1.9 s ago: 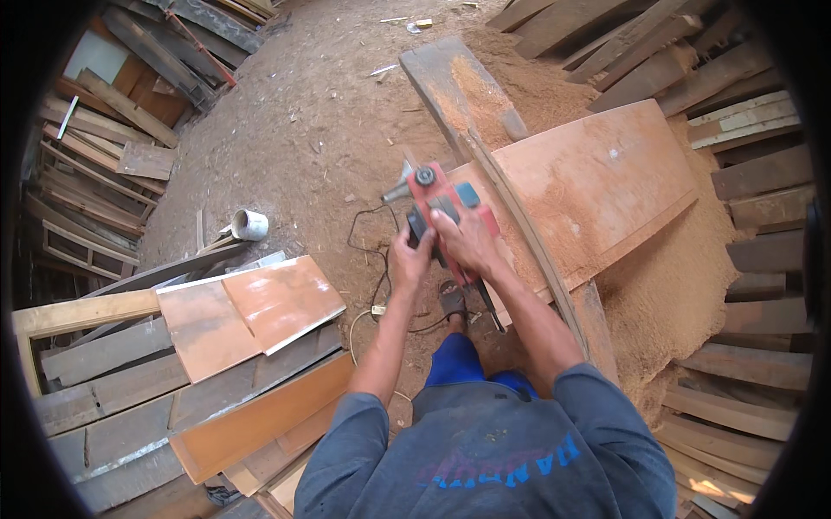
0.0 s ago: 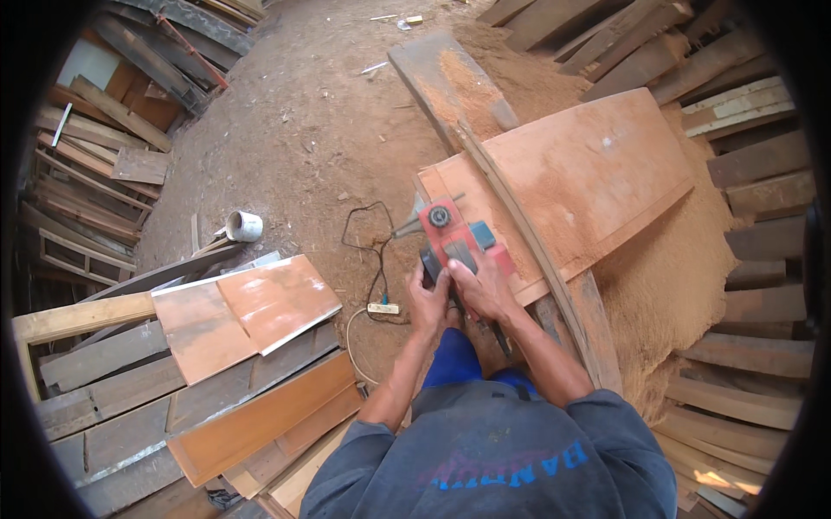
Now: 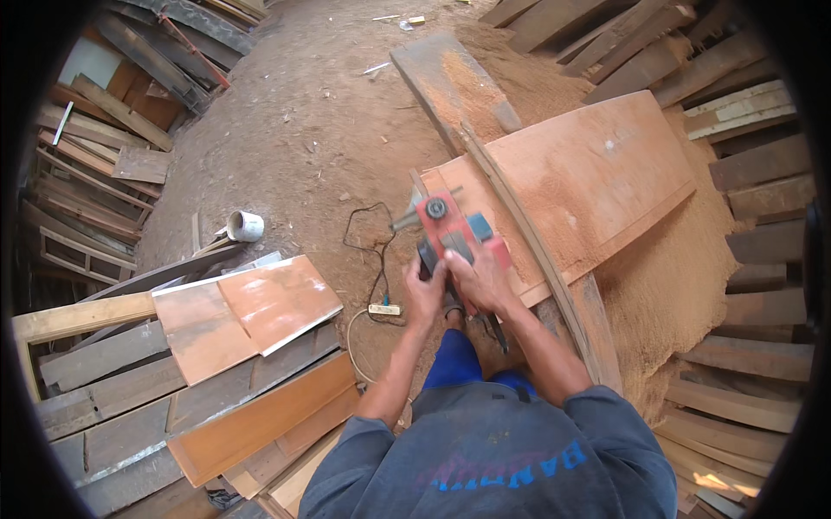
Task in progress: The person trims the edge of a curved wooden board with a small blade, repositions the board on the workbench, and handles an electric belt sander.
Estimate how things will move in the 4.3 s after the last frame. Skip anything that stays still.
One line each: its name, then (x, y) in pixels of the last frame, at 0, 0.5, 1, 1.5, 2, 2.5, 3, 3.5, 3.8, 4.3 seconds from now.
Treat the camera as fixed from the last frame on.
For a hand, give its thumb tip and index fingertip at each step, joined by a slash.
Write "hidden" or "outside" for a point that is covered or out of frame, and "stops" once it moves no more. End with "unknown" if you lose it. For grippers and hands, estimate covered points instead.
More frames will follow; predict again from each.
red electric planer: (454, 243) (465, 258) (448, 229) (460, 244) (478, 292) (424, 188) (471, 351) (507, 401) (502, 398) (480, 399)
left hand: (446, 259)/(435, 249) (453, 273)/(438, 263) (430, 243)/(421, 237) (440, 257)/(432, 250) (464, 310)/(452, 296) (405, 200)/(404, 199) (432, 373)/(433, 358) (454, 374)/(483, 385) (487, 373)/(498, 378) (481, 370)/(480, 373)
right hand: (449, 253)/(459, 251) (459, 270)/(465, 274) (435, 234)/(446, 235) (451, 251)/(460, 245) (475, 315)/(484, 310) (404, 196)/(423, 198) (455, 372)/(465, 356) (473, 401)/(488, 381) (472, 411)/(479, 399) (596, 465)/(597, 463)

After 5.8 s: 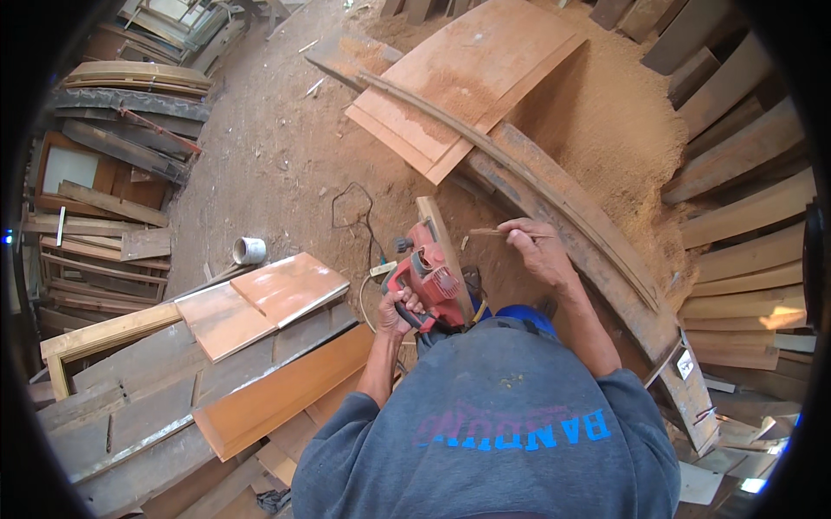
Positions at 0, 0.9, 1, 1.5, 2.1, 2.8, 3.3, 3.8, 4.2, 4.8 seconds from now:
red electric planer: (432, 274) (432, 281) (433, 282) (438, 283) (439, 283) (440, 283) (444, 285) (433, 286) (431, 295) (467, 258)
small thin wooden stick: (500, 232) (445, 241) (448, 242) (464, 240) (458, 249) (477, 234) (468, 247) (611, 300) hidden hidden
left hand: (400, 291)/(401, 300) (399, 293)/(401, 299) (400, 292)/(401, 299) (408, 292)/(407, 299) (407, 292)/(407, 299) (411, 291)/(410, 297) (414, 289)/(415, 294) (409, 271)/(406, 274) (415, 276)/(412, 274) (439, 251)/(463, 244)
right hand: (513, 234)/(505, 230) (455, 243)/(453, 244) (456, 238)/(453, 242) (460, 246)/(458, 254) (460, 251)/(458, 251) (472, 238)/(470, 245) (458, 247)/(457, 256) (627, 295)/(617, 308) (646, 311)/(634, 318) (451, 263)/(456, 230)

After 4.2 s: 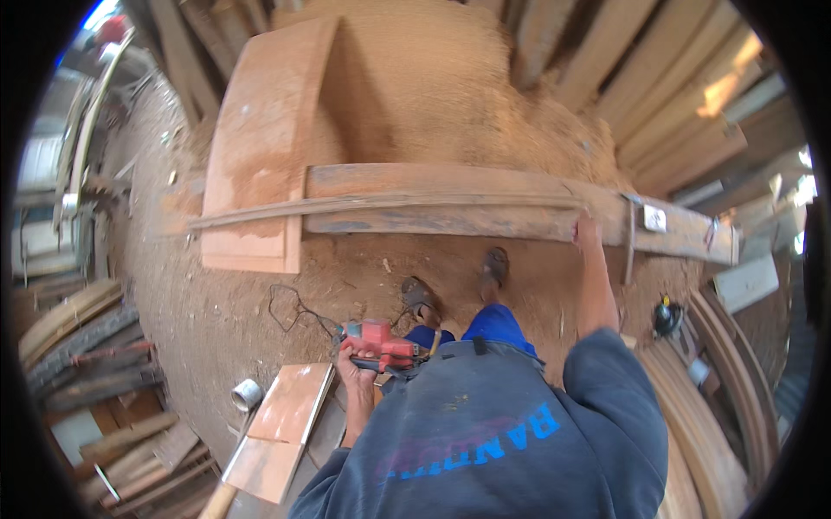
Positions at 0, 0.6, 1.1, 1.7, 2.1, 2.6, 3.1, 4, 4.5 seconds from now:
red electric planer: (377, 348) (375, 303) (359, 309) (325, 305) (306, 272) (227, 264) (284, 271) (223, 265) (242, 266)
left hand: (351, 343)/(349, 343) (351, 314)/(364, 294) (357, 371)/(372, 356) (340, 327)/(334, 325) (320, 287)/(317, 285) (234, 280)/(239, 277) (294, 287)/(296, 285) (222, 283)/(231, 276) (244, 291)/(253, 282)
right hand: (583, 208)/(574, 224) (366, 317)/(351, 287) (342, 316)/(349, 302) (311, 326)/(317, 309) (304, 289)/(313, 277) (215, 280)/(227, 265) (275, 287)/(288, 275) (211, 280)/(226, 269) (234, 284)/(243, 268)

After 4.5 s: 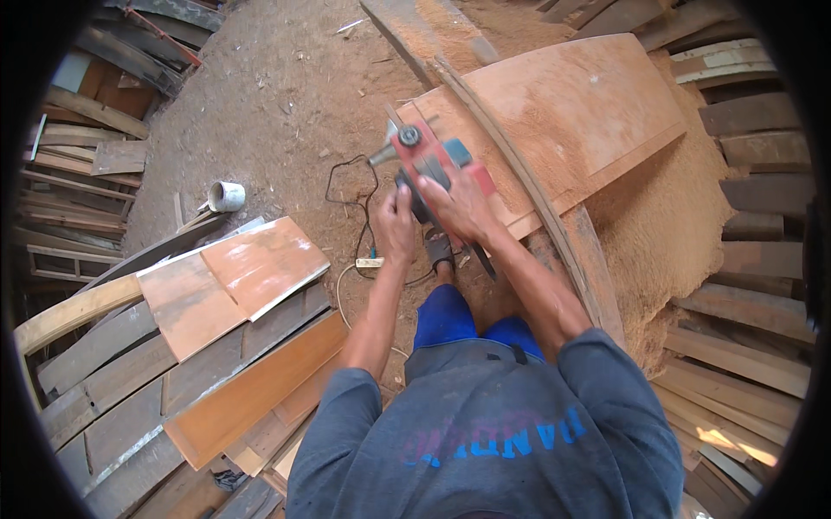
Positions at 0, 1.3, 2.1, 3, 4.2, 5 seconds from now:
red electric planer: (435, 173) (403, 123) (478, 255) (418, 142) (488, 264) (415, 145)
left hand: (403, 190)/(413, 188) (384, 138)/(384, 136) (469, 278)/(458, 260) (409, 165)/(400, 157) (477, 288)/(462, 269) (396, 161)/(396, 156)
right hand: (421, 187)/(434, 175) (381, 125)/(397, 116) (477, 287)/(487, 279) (406, 150)/(419, 151) (486, 294)/(493, 287) (400, 158)/(412, 148)

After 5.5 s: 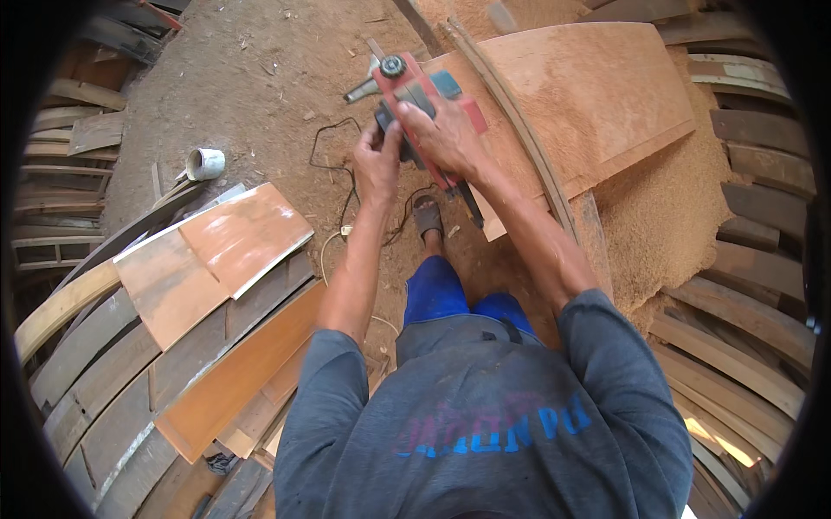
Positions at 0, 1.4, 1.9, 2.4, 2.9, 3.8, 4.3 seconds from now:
red electric planer: (419, 108) (566, 178) (500, 253) (495, 250) (482, 223) (416, 88) (428, 116)
left hand: (397, 125)/(394, 119) (493, 217)/(491, 218) (456, 276)/(432, 254) (482, 271)/(453, 250) (470, 240)/(440, 221) (396, 101)/(389, 105) (407, 128)/(405, 123)
right hand: (403, 110)/(420, 110) (627, 182)/(586, 179) (516, 276)/(505, 264) (497, 287)/(497, 275) (481, 254)/(487, 243) (391, 107)/(406, 89) (419, 119)/(431, 126)

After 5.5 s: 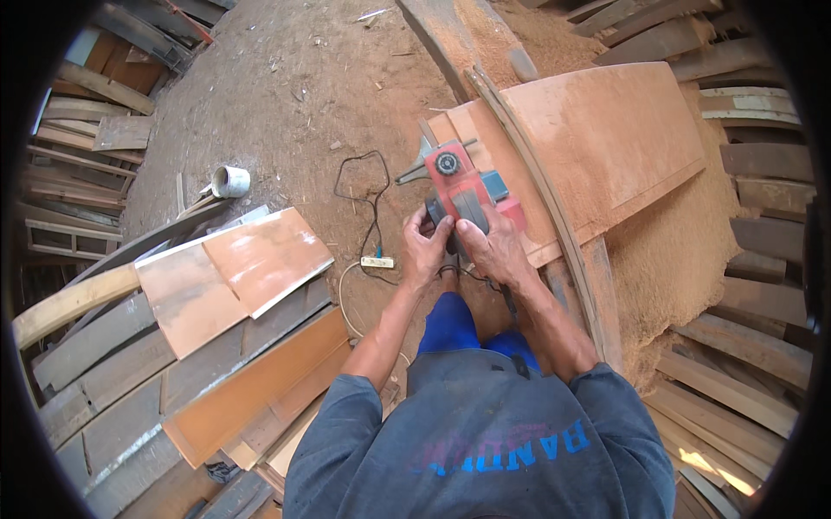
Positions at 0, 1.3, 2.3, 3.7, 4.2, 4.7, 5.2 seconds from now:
red electric planer: (467, 201) (500, 276) (428, 122) (499, 333) (508, 337) (503, 332) (504, 361)
left hand: (451, 218)/(438, 204) (487, 294)/(460, 272) (413, 140)/(402, 136) (494, 286)/(497, 252) (446, 143)/(437, 109) (427, 76)/(425, 83) (450, 94)/(445, 89)
right hand: (460, 223)/(469, 217) (502, 306)/(505, 293) (410, 140)/(421, 130) (462, 340)/(468, 322) (500, 332)/(512, 325) (497, 324)/(517, 317) (505, 356)/(511, 355)

